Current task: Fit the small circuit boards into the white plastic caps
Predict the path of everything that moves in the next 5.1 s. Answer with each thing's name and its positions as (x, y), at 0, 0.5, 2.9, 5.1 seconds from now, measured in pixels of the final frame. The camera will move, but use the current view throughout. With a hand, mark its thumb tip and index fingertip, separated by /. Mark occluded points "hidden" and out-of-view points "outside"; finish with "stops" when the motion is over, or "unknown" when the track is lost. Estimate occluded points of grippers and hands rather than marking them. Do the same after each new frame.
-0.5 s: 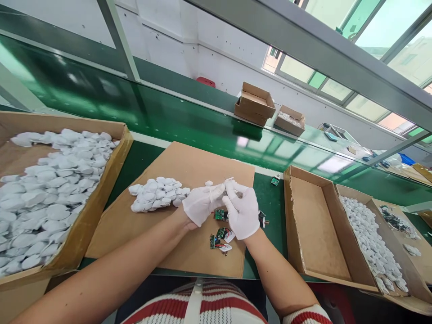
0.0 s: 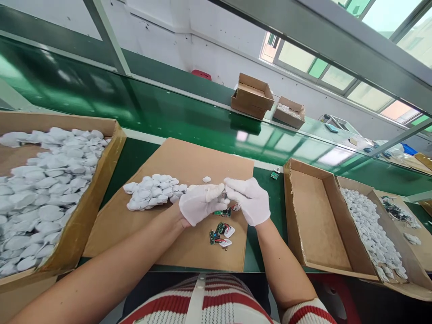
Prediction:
left hand: (228, 187)/(226, 191) (221, 181)/(230, 179) (227, 186)/(231, 189) unknown
right hand: (228, 189)/(223, 181) (229, 189)/(230, 172) (214, 195)/(231, 169) unknown

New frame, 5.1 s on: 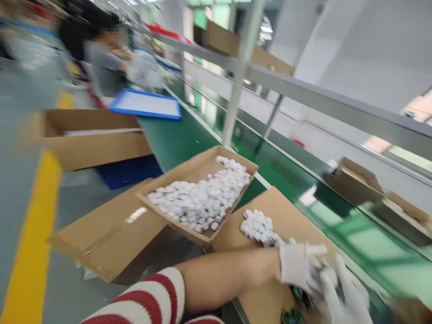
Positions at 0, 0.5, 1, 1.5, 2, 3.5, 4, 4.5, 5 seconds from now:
small green circuit board with wired battery: hidden (325, 220) (298, 188) stops
small green circuit board with wired battery: (294, 295) (294, 295) (294, 295) (294, 295) (294, 295) (320, 265) (324, 273) (317, 266) (322, 269)

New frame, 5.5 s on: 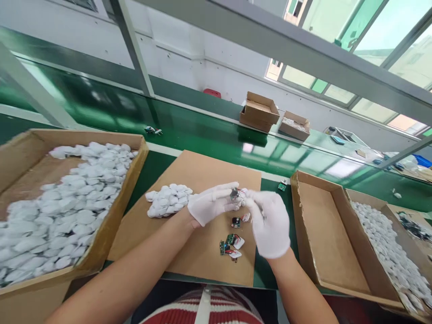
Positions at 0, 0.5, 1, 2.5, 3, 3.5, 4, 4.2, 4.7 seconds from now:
small green circuit board with wired battery: (234, 193) (234, 190) hidden (236, 200) (238, 202) (236, 199) (233, 198) (236, 200) hidden

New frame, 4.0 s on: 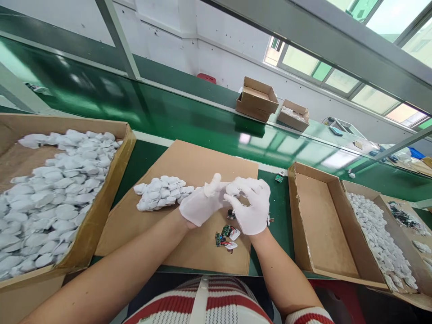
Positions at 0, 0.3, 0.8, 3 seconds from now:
left hand: (227, 177)/(239, 190) (234, 190)/(235, 196) (237, 194)/(236, 194) (230, 194)/(232, 199)
right hand: (227, 192)/(230, 186) (225, 197)/(231, 181) (237, 193)/(228, 185) (227, 209)/(229, 185)

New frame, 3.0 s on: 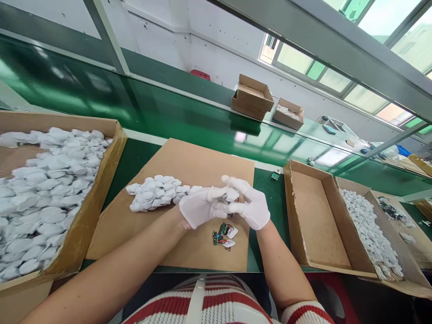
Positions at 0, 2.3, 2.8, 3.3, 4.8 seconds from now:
right hand: (225, 207)/(226, 183) (226, 198)/(218, 191) (217, 199)/(221, 181) (232, 184)/(222, 194) (221, 195)/(222, 179)

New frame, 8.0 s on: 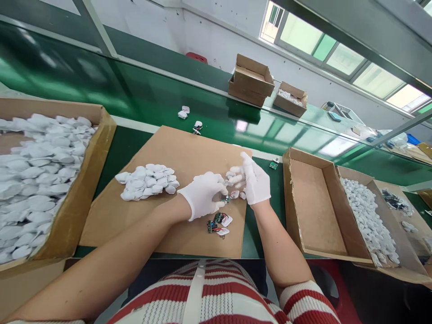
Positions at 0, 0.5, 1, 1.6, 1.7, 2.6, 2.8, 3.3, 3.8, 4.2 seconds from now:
small dark green circuit board with wired battery: (225, 198) (216, 166) (213, 166) (219, 170) (221, 174) (221, 178) (220, 177) (215, 174) (216, 179) hidden
white plastic cap: (234, 178) (228, 173) (231, 172) (232, 169) (232, 174) (226, 175) (225, 175) (221, 169) (224, 175) hidden
left hand: (222, 201)/(225, 198) (219, 167)/(219, 159) (220, 169)/(222, 159) (222, 172)/(231, 164) (222, 174)/(231, 166) (221, 176)/(229, 180) (221, 175)/(230, 180) (217, 169)/(225, 169) (217, 173)/(223, 180) (215, 174)/(222, 184)
right hand: (243, 158)/(240, 152) (236, 162)/(229, 158) (241, 162)/(227, 173) (232, 168)/(232, 154) (230, 171)/(228, 160) (229, 172)/(226, 166) (228, 173)/(222, 169) (224, 178)/(218, 163) (217, 181)/(222, 158) (219, 179)/(215, 174)

